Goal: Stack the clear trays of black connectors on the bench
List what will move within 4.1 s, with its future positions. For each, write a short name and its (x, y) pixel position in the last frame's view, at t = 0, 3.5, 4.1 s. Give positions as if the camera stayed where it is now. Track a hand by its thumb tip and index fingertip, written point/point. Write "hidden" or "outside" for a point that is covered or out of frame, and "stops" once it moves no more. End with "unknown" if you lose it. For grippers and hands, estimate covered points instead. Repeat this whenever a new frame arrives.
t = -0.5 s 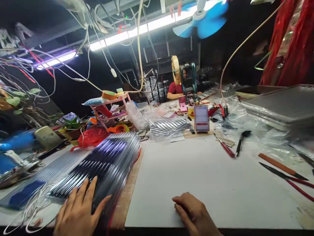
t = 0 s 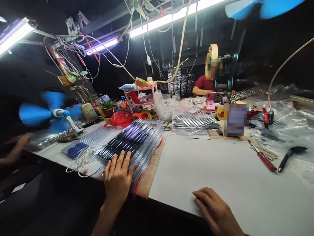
clear tray of black connectors: (129, 141) (215, 184) (205, 174)
left hand: (135, 163)/(129, 152) (169, 168)/(168, 159) (166, 170)/(164, 161)
right hand: (199, 200)/(192, 196) (266, 207)/(255, 183) (251, 182)/(243, 169)

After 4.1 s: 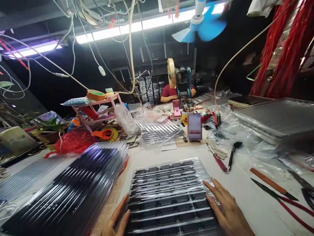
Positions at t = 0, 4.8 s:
clear tray of black connectors: (169, 200) (182, 221)
right hand: (209, 193)/(203, 180) (222, 187)/(213, 175)

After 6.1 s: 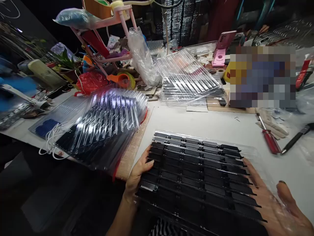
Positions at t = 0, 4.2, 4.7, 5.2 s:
clear tray of black connectors: (199, 184) (196, 173) (197, 173) (195, 174)
left hand: (154, 158)/(156, 141) (150, 154)/(156, 147) (151, 153)/(158, 145) (149, 151)/(157, 143)

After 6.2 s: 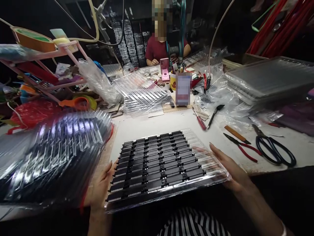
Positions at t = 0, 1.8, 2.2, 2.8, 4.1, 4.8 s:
clear tray of black connectors: (159, 166) (162, 159) (162, 157) (163, 153) (160, 147) (161, 147)
left hand: (116, 166)/(119, 153) (121, 163)/(125, 151) (124, 162)/(126, 150) (124, 167)/(124, 153) (114, 165)/(119, 152) (123, 165)/(123, 151)

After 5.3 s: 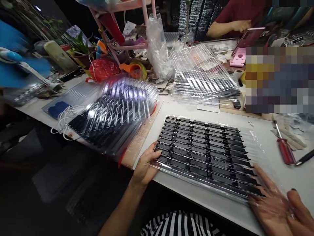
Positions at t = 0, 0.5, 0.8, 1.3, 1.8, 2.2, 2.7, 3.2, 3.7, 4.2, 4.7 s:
clear tray of black connectors: (205, 153) (209, 152) (205, 147) (207, 145) (210, 148) (209, 146) (205, 142) (208, 141) (214, 143) stops
left hand: (161, 150)/(165, 138) (162, 150)/(165, 140) (159, 148)/(160, 134) (161, 147)/(162, 133) (154, 146)/(161, 139) (154, 146)/(163, 141) (153, 144)/(160, 136) (155, 145)/(162, 138) (154, 143)/(166, 144) (159, 147)/(165, 148) (160, 148)/(163, 150)
right hand: (284, 190)/(258, 170) (284, 186)/(256, 169) (282, 183)/(257, 166) (288, 186)/(267, 167) (287, 190)/(263, 169) (292, 189)/(260, 171) (285, 187)/(261, 169) (285, 187)/(261, 168) (301, 194)/(266, 180) outside/(277, 186) (308, 197)/(273, 184)

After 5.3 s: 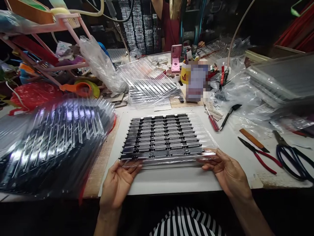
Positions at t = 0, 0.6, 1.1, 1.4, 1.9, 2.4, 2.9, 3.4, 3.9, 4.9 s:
clear tray of black connectors: (164, 138) (164, 138) (163, 138) (163, 139) (169, 142) (165, 160) (153, 168) (160, 158) (163, 156) (165, 151)
left hand: (122, 161)/(124, 159) (119, 162)/(122, 164) (118, 162)/(122, 166) (116, 161)/(126, 160) (110, 164)/(125, 155) (128, 191)/(126, 174) (128, 167)/(119, 148) (132, 140)/(128, 123) (132, 151)/(121, 135) unknown
right hand: (216, 149)/(206, 150) (218, 149)/(209, 155) (220, 155)/(211, 154) (223, 156)/(214, 155) (226, 173)/(210, 171) (223, 200)/(203, 187) (194, 204)/(181, 191) outside/(166, 223) (205, 157)/(201, 147) (210, 155)/(204, 146)

